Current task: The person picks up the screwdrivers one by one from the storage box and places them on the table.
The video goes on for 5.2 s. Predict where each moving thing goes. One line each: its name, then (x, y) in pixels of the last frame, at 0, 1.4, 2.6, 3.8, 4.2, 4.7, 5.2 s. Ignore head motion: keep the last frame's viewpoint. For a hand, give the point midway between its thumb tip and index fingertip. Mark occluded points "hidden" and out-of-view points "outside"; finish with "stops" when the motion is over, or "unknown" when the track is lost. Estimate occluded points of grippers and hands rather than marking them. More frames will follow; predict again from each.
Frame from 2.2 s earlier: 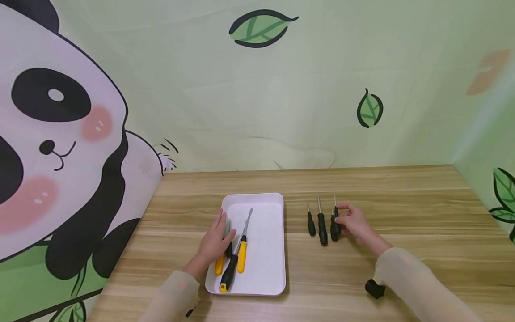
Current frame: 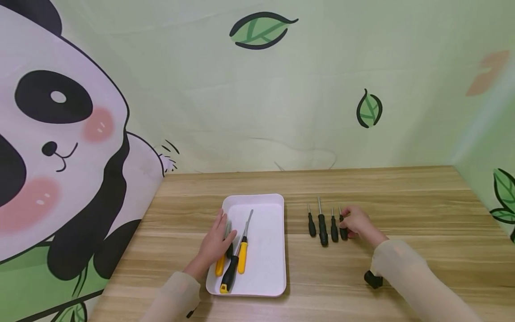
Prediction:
right hand: (331, 217) (320, 210) (293, 218) (264, 225) (256, 231) (253, 235) (246, 240)

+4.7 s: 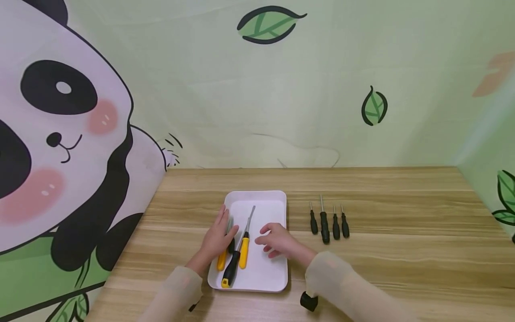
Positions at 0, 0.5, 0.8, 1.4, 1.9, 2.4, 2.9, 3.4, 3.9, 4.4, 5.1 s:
yellow screwdriver with black collar: (245, 244) (245, 244) (245, 244) (246, 244) (245, 245) (249, 244) (251, 244) (253, 243) (254, 241) (255, 237) (260, 231)
right hand: (255, 231) (248, 236) (246, 236) (242, 235) (242, 237) (247, 237) (250, 238) (250, 237) (251, 236) (252, 233) (256, 227)

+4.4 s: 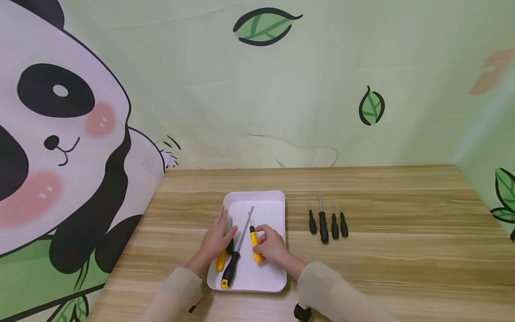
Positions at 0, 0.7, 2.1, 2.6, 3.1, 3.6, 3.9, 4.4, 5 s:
yellow screwdriver with black collar: (254, 238) (259, 232) (278, 226) (289, 223) (299, 221) (311, 217) (314, 216) (322, 215) (332, 210)
right hand: (251, 233) (255, 227) (273, 222) (283, 219) (293, 218) (303, 214) (307, 213) (313, 213) (323, 206)

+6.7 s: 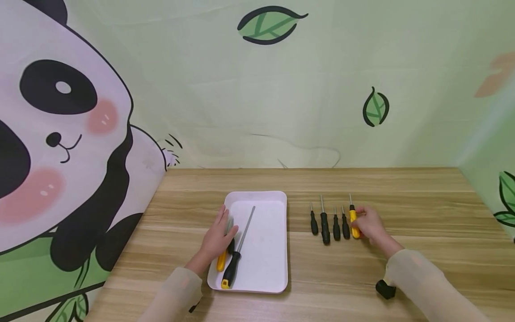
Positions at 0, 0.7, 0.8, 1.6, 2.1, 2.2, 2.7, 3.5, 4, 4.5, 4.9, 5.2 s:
right hand: (342, 214) (342, 215) (342, 216) (342, 216) (343, 214) (344, 213) (341, 208) (324, 207) (306, 215) (294, 222) (283, 228) (275, 234)

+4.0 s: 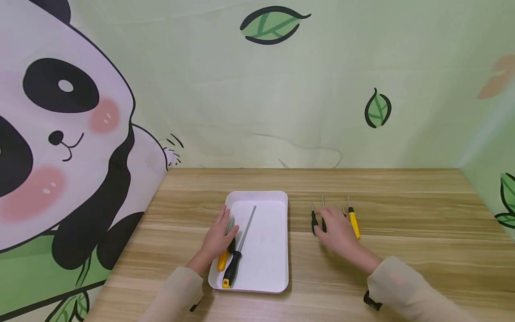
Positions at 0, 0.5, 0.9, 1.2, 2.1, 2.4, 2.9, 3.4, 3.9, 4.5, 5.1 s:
right hand: (307, 215) (295, 222) (284, 228) (276, 234) (260, 244) (256, 244) (248, 245) (241, 249) (236, 251) (233, 254) (228, 254)

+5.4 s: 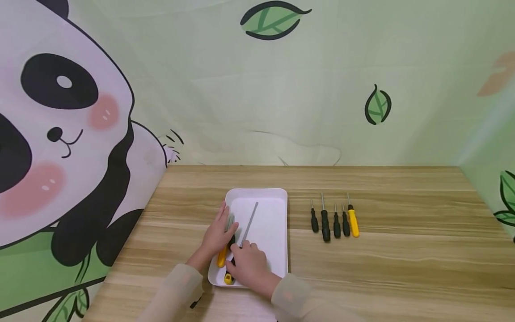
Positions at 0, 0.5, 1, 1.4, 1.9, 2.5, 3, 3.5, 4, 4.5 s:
long black screwdriver with yellow end cap: (241, 247) (244, 244) (245, 243) (246, 240) (251, 233) (254, 231) (255, 228) (260, 224) (265, 219) (276, 216)
right hand: (230, 249) (238, 247) (240, 246) (243, 243) (250, 236) (253, 236) (255, 231) (258, 228) (265, 224) (273, 220)

